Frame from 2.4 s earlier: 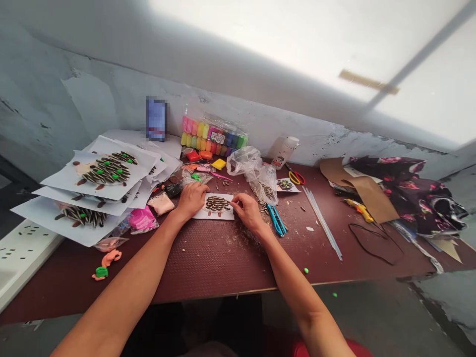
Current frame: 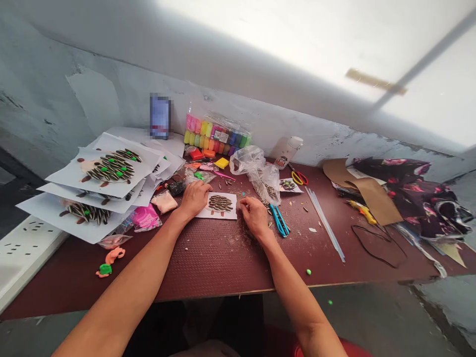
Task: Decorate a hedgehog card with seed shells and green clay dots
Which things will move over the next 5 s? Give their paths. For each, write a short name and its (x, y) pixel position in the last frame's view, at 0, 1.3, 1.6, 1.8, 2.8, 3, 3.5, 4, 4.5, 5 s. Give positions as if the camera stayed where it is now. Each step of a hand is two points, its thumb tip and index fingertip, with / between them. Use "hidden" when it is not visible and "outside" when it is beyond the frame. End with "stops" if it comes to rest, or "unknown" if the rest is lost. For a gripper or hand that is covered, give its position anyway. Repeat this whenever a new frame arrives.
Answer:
right hand: (243, 204)/(238, 204) (238, 205)/(231, 204) (237, 206)/(231, 204) (236, 206)/(229, 204) (231, 211)/(231, 214) (230, 211)/(230, 214) stops

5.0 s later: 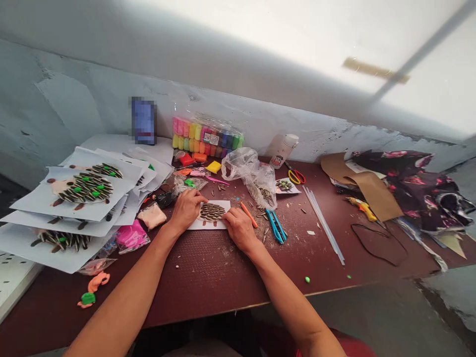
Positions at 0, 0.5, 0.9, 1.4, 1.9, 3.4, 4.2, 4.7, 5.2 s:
left hand: (198, 201)/(208, 203) (197, 201)/(207, 202) (197, 200)/(207, 202) (198, 200)/(207, 202) (198, 200)/(207, 202) (199, 199)/(207, 197) (221, 215)/(220, 198) (223, 216)/(222, 201) (224, 216)/(223, 202)
right hand: (222, 217)/(220, 222) (231, 214)/(227, 218) (225, 216)/(223, 220) (226, 214)/(224, 218) (226, 214)/(224, 218) (225, 215)/(222, 219) (235, 209)/(228, 207) stops

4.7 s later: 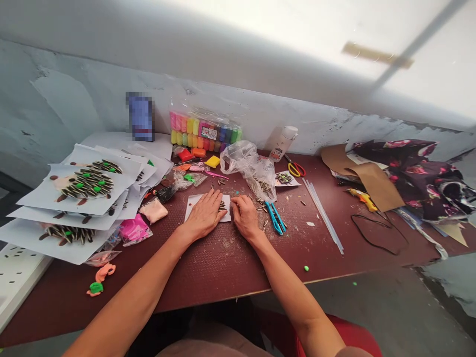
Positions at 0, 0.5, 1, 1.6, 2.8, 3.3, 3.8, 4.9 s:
left hand: (224, 210)/(222, 194) (224, 209)/(223, 195) (224, 208)/(226, 198) (223, 210)/(226, 197) (212, 198)/(216, 184) (196, 195)/(208, 192) (197, 198)/(212, 195) (197, 198)/(212, 194)
right hand: (234, 202)/(228, 201) (233, 203)/(227, 202) (228, 206)/(222, 204) (227, 208)/(223, 205) (232, 206)/(225, 202) (219, 213)/(218, 195) (209, 221)/(211, 202) (202, 229)/(204, 204)

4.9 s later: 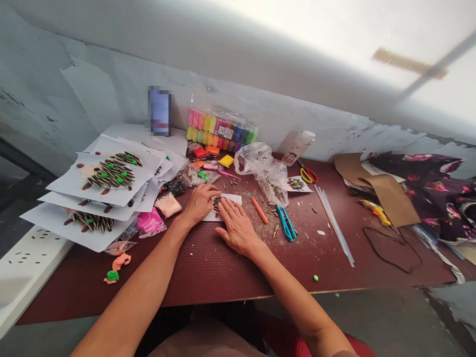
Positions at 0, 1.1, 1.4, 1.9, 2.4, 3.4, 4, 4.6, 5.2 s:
left hand: (209, 196)/(223, 194) (205, 193)/(218, 191) (207, 190)/(217, 189) (207, 191)/(217, 191) (207, 191)/(218, 190) (209, 191)/(214, 190) (213, 207)/(211, 208) stops
right hand: (213, 228)/(216, 204) (240, 191)/(237, 193) (238, 188)/(236, 189) (224, 185)/(225, 185) (226, 184)/(225, 183) (218, 209)/(217, 211) stops

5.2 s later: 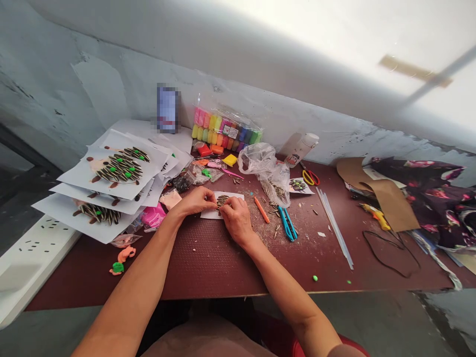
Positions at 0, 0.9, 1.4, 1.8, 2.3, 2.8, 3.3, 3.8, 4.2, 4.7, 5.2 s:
left hand: (216, 207)/(214, 208) (218, 203)/(215, 205) (225, 189)/(229, 179) (228, 192)/(229, 182) (228, 193)/(229, 182) (228, 195)/(229, 185) (224, 189)/(224, 179) (210, 186)/(215, 177) (213, 190)/(217, 188) (213, 191)/(215, 193) (215, 188)/(217, 190)
right hand: (221, 208)/(218, 212) (224, 205)/(221, 208) (242, 199)/(236, 194) (240, 199)/(234, 196) (235, 205)/(232, 208) (230, 209)/(230, 212) (234, 204)/(233, 208) (249, 198)/(242, 196) (246, 199)/(243, 196) (245, 200)/(241, 194) (246, 199)/(239, 193)

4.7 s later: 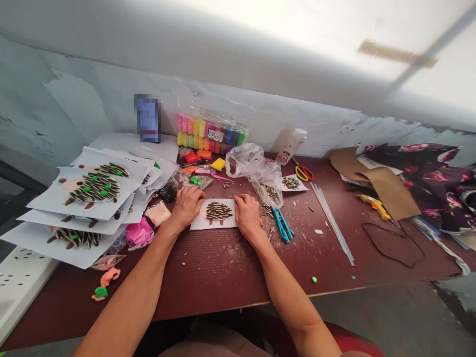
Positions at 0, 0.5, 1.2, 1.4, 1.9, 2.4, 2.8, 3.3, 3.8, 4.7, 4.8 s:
left hand: (202, 198)/(204, 200) (203, 195)/(206, 197) (198, 194)/(207, 190) (196, 194)/(206, 189) (197, 196)/(205, 194) (198, 195)/(204, 195) (198, 196)/(204, 196) (209, 196)/(216, 189) (220, 195)/(223, 189) stops
right hand: (236, 204)/(232, 198) (237, 203)/(229, 197) (236, 202)/(231, 191) (235, 202)/(232, 192) (234, 204)/(228, 195) (234, 205)/(228, 195) (234, 205)/(228, 196) (234, 203)/(228, 196) (229, 207)/(220, 203) stops

